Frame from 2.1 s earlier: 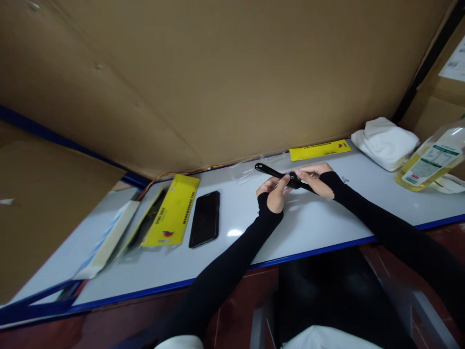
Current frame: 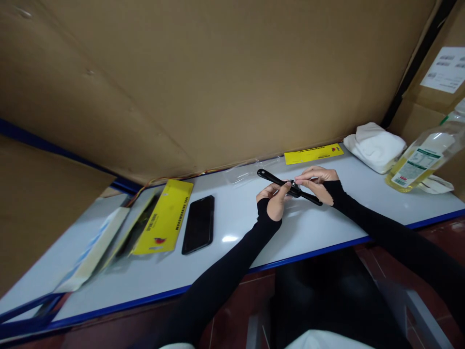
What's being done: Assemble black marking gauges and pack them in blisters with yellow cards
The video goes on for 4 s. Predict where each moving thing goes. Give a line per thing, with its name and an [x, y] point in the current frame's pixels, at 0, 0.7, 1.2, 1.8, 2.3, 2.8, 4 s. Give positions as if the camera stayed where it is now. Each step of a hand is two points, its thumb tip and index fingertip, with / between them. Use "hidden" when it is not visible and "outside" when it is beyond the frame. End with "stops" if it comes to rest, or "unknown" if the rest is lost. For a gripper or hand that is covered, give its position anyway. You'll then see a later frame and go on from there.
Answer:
right hand: [294, 182]/[294, 181] [292, 189]/[299, 191] [292, 192]/[299, 190] [296, 185]/[310, 194] [301, 192]/[295, 186] [295, 193]/[299, 197] [299, 188]/[300, 186]

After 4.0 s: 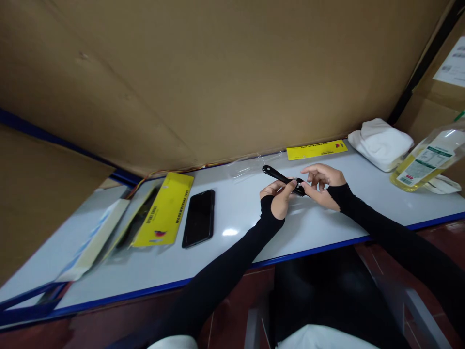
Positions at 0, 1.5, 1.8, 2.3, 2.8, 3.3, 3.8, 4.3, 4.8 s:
left hand: [300, 179]/[293, 183] [295, 176]/[288, 180] [295, 176]/[288, 182] [295, 176]/[287, 184] [295, 175]/[288, 181] [293, 177]/[289, 179] stops
right hand: [303, 185]/[304, 182] [302, 192]/[299, 182] [302, 190]/[312, 189] [301, 193]/[304, 182] [302, 193]/[298, 177] [303, 191]/[297, 179] [303, 192]/[295, 181] [304, 192]/[297, 179] [302, 195]/[289, 183]

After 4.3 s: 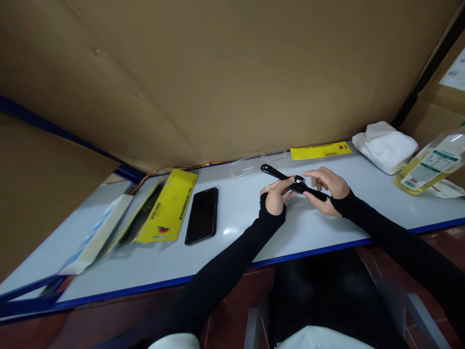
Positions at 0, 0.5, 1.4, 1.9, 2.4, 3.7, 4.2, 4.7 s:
black two-handled marking gauge: [298, 184] [298, 185] [299, 187] [301, 190] [303, 192] [302, 182] [308, 178] [308, 180]
clear plastic blister: [258, 166] [258, 166] [258, 166] [258, 166] [258, 166] [258, 166] [258, 166] [267, 166]
left hand: [296, 177]/[293, 177] [296, 177]/[293, 177] [297, 177]/[295, 180] [304, 181]/[300, 182] [304, 181]/[300, 184] [301, 174]/[299, 177] [278, 156]/[283, 160] [265, 169]/[253, 166]
right hand: [308, 193]/[302, 179] [306, 196]/[294, 183] [306, 190]/[298, 188] [307, 186]/[304, 182] [311, 186]/[304, 188] [301, 176]/[309, 186] [302, 174]/[306, 178] [303, 187]/[313, 176]

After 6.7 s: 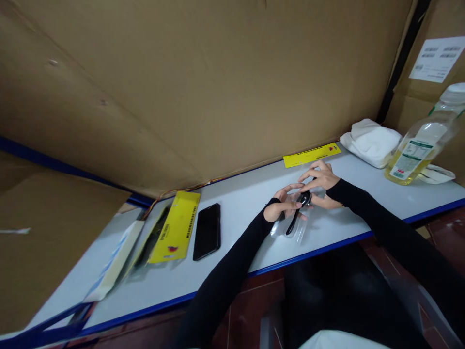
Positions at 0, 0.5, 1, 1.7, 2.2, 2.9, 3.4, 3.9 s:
black two-handled marking gauge: [304, 200] [298, 197] [293, 198] [287, 190] [283, 190] [289, 189] [283, 185] [282, 186]
clear plastic blister: [296, 215] [293, 210] [290, 202] [279, 194] [275, 194] [287, 192] [281, 190] [278, 192]
yellow backing card: [312, 155] [312, 155] [312, 155] [312, 154] [312, 159] [318, 164] stops
left hand: [302, 204]/[304, 186] [302, 197]/[300, 184] [302, 196]/[297, 187] [284, 183]/[287, 182] [279, 184]/[285, 178] [289, 188]/[285, 181] [286, 185]/[277, 181] [282, 182]/[275, 181]
right hand: [312, 193]/[300, 193] [304, 187]/[296, 187] [302, 159]/[300, 154] [306, 164]/[307, 153] [309, 167]/[311, 155] [301, 164]/[310, 161] [298, 195]/[295, 190] [293, 194]/[293, 194]

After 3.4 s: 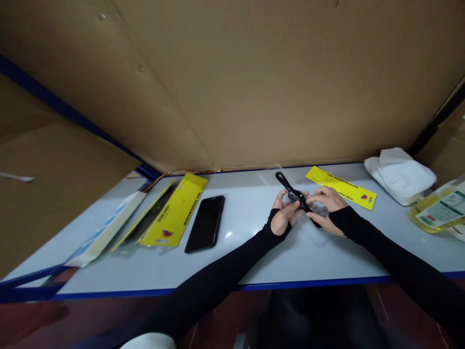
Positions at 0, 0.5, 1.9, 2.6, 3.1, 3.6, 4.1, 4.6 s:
black two-handled marking gauge: [297, 198] [296, 200] [299, 200] [298, 204] [301, 205] [301, 206] [301, 206] [301, 212]
clear plastic blister: [295, 205] [291, 205] [291, 205] [296, 211] [299, 211] [299, 211] [298, 211] [300, 217]
left hand: [303, 202]/[291, 192] [300, 197]/[289, 191] [297, 193]/[293, 193] [296, 196]/[298, 192] [295, 197]/[302, 192] [296, 197]/[303, 192] [297, 196]/[304, 193] [296, 200]/[310, 198]
right hand: [310, 213]/[308, 207] [305, 210]/[305, 210] [308, 206]/[305, 206] [300, 212]/[303, 207] [299, 213]/[304, 206] [301, 210]/[303, 208] [299, 212]/[304, 208] [296, 216]/[305, 207]

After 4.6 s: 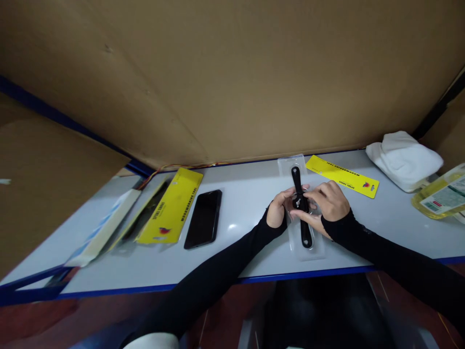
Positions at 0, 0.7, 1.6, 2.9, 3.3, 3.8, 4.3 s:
black two-handled marking gauge: [301, 204] [300, 206] [302, 211] [307, 195] [304, 202] stops
clear plastic blister: [300, 208] [300, 210] [299, 220] [305, 202] [303, 208] stops
left hand: [295, 191]/[309, 189] [293, 192]/[308, 188] [295, 191]/[315, 197] [304, 195]/[300, 184] [305, 194]/[303, 186] [296, 187]/[304, 186] [303, 191]/[304, 185]
right hand: [295, 207]/[304, 198] [295, 209]/[302, 200] [297, 213]/[296, 205] [300, 192]/[313, 193] [302, 197]/[304, 196] [307, 198]/[306, 196] [305, 195]/[306, 197]

